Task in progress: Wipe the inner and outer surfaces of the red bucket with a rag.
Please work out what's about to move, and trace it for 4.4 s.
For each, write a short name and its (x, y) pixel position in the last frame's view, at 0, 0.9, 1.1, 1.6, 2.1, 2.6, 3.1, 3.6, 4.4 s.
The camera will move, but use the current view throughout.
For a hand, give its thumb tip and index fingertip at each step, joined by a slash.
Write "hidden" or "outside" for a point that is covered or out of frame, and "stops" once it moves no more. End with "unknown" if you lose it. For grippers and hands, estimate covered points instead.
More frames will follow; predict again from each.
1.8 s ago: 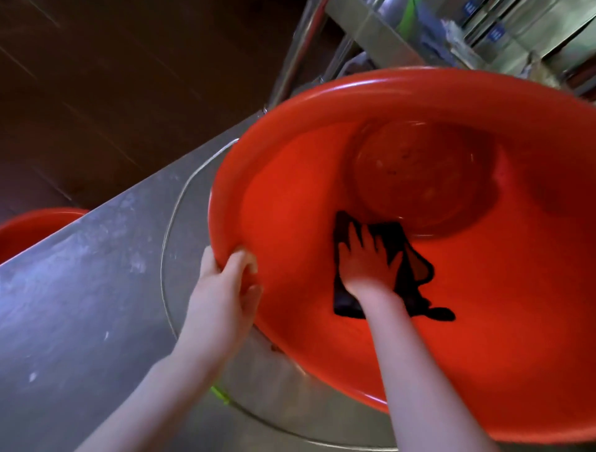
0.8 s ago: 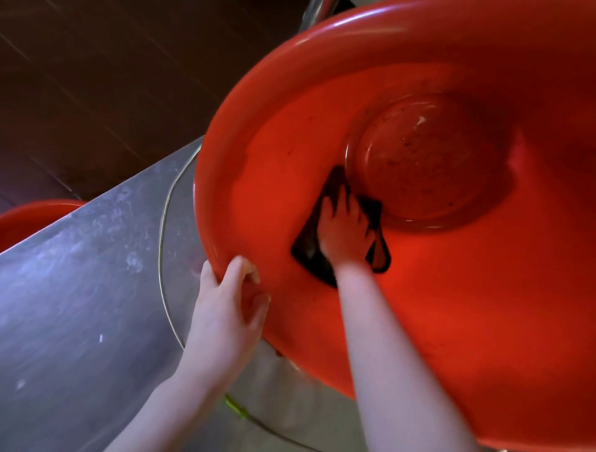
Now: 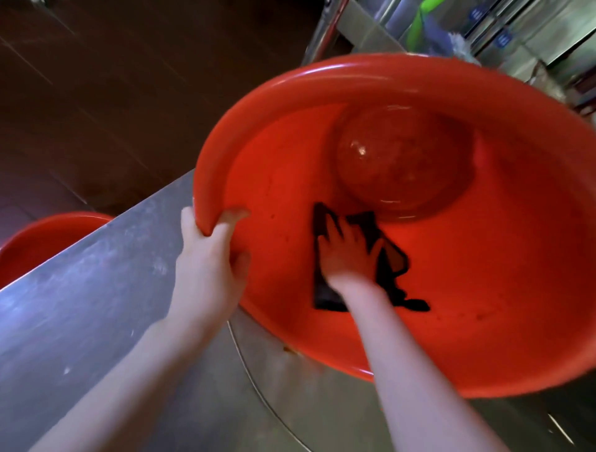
red plastic bucket with wire handle: (405, 219) (404, 183) (404, 183) (381, 182) (377, 187) (380, 205) (376, 185) (363, 169) (357, 165)
dark gray and yellow rag: (354, 261) (321, 261) (354, 246) (331, 242) (341, 226) (291, 278) (296, 259) (316, 211) (285, 250)
left hand: (236, 255)/(247, 210) (246, 285)/(240, 246) (264, 296)/(250, 263) (252, 294)/(250, 268) (193, 216)/(210, 173) (228, 282)/(231, 247) (233, 273)/(235, 244) (225, 253)/(208, 202) (217, 271)/(204, 231)
right hand: (322, 236)/(331, 212) (284, 232)/(294, 201) (321, 219)/(330, 203) (295, 216)/(309, 194) (307, 205)/(320, 185) (251, 263)/(255, 233) (260, 239)/(261, 215) (294, 185)/(304, 168) (263, 222)/(276, 198)

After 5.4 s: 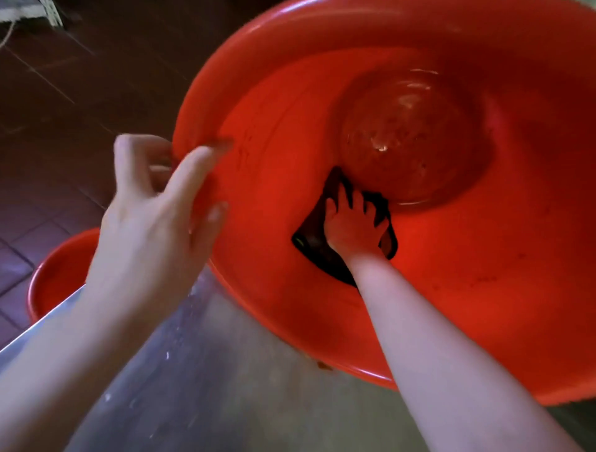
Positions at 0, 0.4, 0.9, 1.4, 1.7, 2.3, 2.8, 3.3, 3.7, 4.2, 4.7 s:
red plastic bucket with wire handle: (414, 191) (424, 209) (417, 193) (423, 189) (460, 190) (450, 164) (533, 155) (472, 117) (463, 92) (481, 81) (483, 96)
dark gray and yellow rag: (345, 228) (358, 267) (350, 233) (344, 229) (308, 277) (402, 246) (368, 184) (346, 167) (336, 171) (321, 131) (372, 191)
left hand: (223, 208)/(218, 147) (262, 284)/(259, 238) (275, 297)/(267, 257) (273, 298)/(269, 260) (248, 251)/(263, 211) (218, 76)/outside (310, 35)/outside outside outside outside outside
right hand: (333, 200)/(344, 184) (326, 242)/(333, 214) (329, 208)/(340, 189) (328, 200)/(341, 186) (263, 251)/(279, 199) (424, 206)/(419, 152) (362, 199)/(358, 157) (338, 198)/(328, 156) (316, 195)/(309, 152) (305, 164)/(291, 107) (357, 203)/(360, 172)

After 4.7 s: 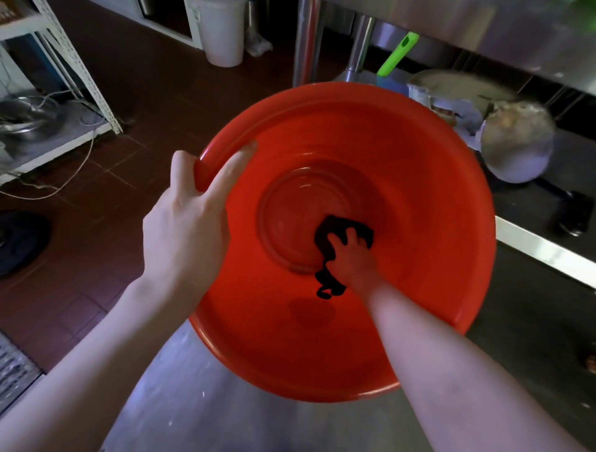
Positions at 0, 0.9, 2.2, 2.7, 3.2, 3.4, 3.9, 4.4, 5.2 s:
red plastic bucket with wire handle: (331, 238) (338, 244) (345, 246) (341, 240) (342, 233) (348, 237) (337, 238) (339, 235) (344, 234)
dark gray and yellow rag: (342, 250) (357, 246) (371, 207) (292, 276) (272, 182) (259, 212) (351, 260) (314, 185) (289, 276)
left hand: (211, 207)/(242, 144) (212, 217)/(244, 157) (225, 225)/(261, 165) (212, 218)/(245, 159) (204, 210)/(237, 155) (211, 214)/(244, 156) (213, 211)/(241, 151) (214, 212)/(241, 154) (219, 218)/(245, 160)
right hand: (330, 262)/(331, 235) (340, 259)/(342, 242) (354, 222)/(352, 198) (279, 270)/(275, 256) (280, 172)/(303, 164) (257, 204)/(273, 183) (331, 261)/(322, 260) (302, 194)/(291, 175) (280, 271)/(280, 268)

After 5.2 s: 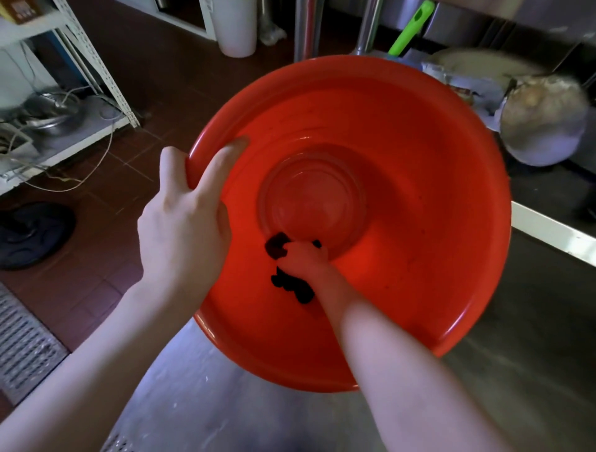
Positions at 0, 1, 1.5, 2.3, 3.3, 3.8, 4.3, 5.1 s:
red plastic bucket with wire handle: (340, 219) (285, 246) (268, 298) (267, 346) (243, 366) (229, 380) (269, 386) (266, 378)
dark gray and yellow rag: (292, 266) (442, 312) (451, 377) (257, 327) (305, 320) (224, 308) (397, 344) (380, 312)
left hand: (210, 202)/(234, 142) (197, 241)/(176, 192) (287, 377)/(277, 316) (155, 248)/(166, 273) (110, 297)/(122, 340) (92, 304)/(125, 308) (162, 267)/(175, 223) (159, 288)/(167, 245)
right hand: (283, 260)/(284, 257) (441, 281)/(422, 236) (478, 357)/(477, 303) (195, 320)/(200, 257) (254, 289)/(286, 229) (140, 290)/(174, 216) (359, 299)/(388, 256) (337, 248)/(361, 219)

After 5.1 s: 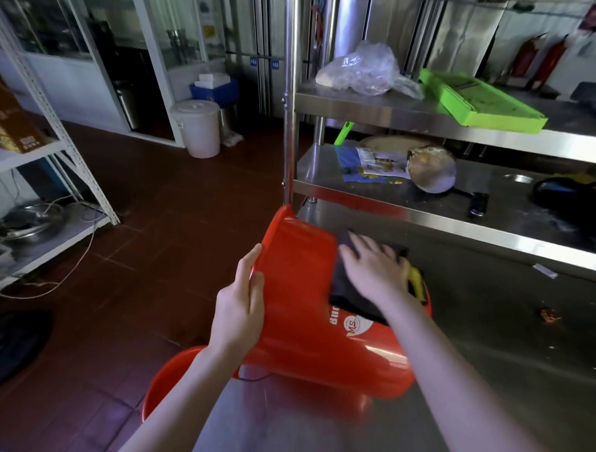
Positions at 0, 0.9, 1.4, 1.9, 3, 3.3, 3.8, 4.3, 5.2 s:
red plastic bucket with wire handle: (326, 308) (331, 294) (336, 295) (321, 300) (335, 294) (333, 297) (330, 309) (318, 322) (334, 312)
dark gray and yellow rag: (374, 278) (380, 278) (403, 285) (303, 296) (395, 278) (311, 276) (314, 280) (328, 302) (395, 286)
left hand: (256, 272)/(262, 244) (271, 254)/(277, 233) (265, 275)/(272, 250) (278, 234)/(249, 211) (271, 249)/(273, 231) (260, 256)/(267, 238) (246, 291)/(253, 266) (253, 232)/(243, 195) (269, 282)/(266, 243)
right hand: (342, 243)/(350, 230) (349, 249)/(355, 229) (383, 249)/(389, 239) (263, 294)/(270, 255) (376, 243)/(381, 231) (277, 261)/(279, 233) (282, 261)/(283, 235) (302, 282)/(306, 251) (374, 250)/(374, 239)

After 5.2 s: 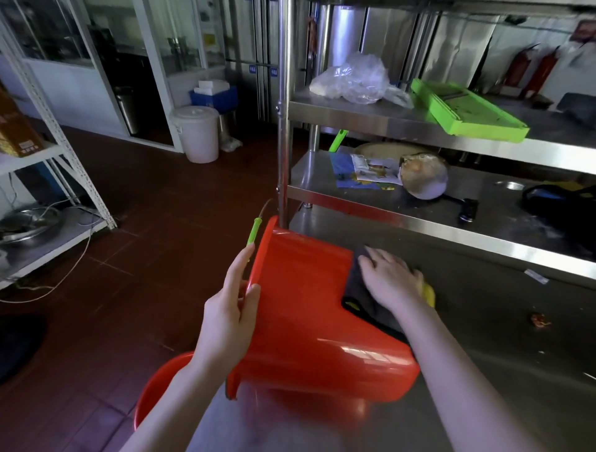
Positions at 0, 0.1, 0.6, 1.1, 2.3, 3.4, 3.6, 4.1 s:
red plastic bucket with wire handle: (321, 315) (322, 312) (321, 324) (322, 324) (310, 325) (308, 316) (302, 314) (312, 313)
dark gray and yellow rag: (385, 291) (342, 282) (308, 319) (323, 291) (293, 321) (368, 291) (298, 292) (340, 313)
left hand: (259, 285)/(255, 247) (255, 284)/(257, 248) (275, 233)/(274, 202) (257, 269)/(264, 231) (267, 232)/(251, 204) (242, 304)/(242, 266) (229, 290)/(233, 259) (259, 238)/(254, 219)
right hand: (364, 254)/(364, 244) (314, 254)/(317, 234) (274, 316)/(276, 277) (291, 265)/(293, 243) (251, 322)/(247, 281) (344, 250)/(347, 243) (259, 278)/(264, 247) (308, 298)/(317, 265)

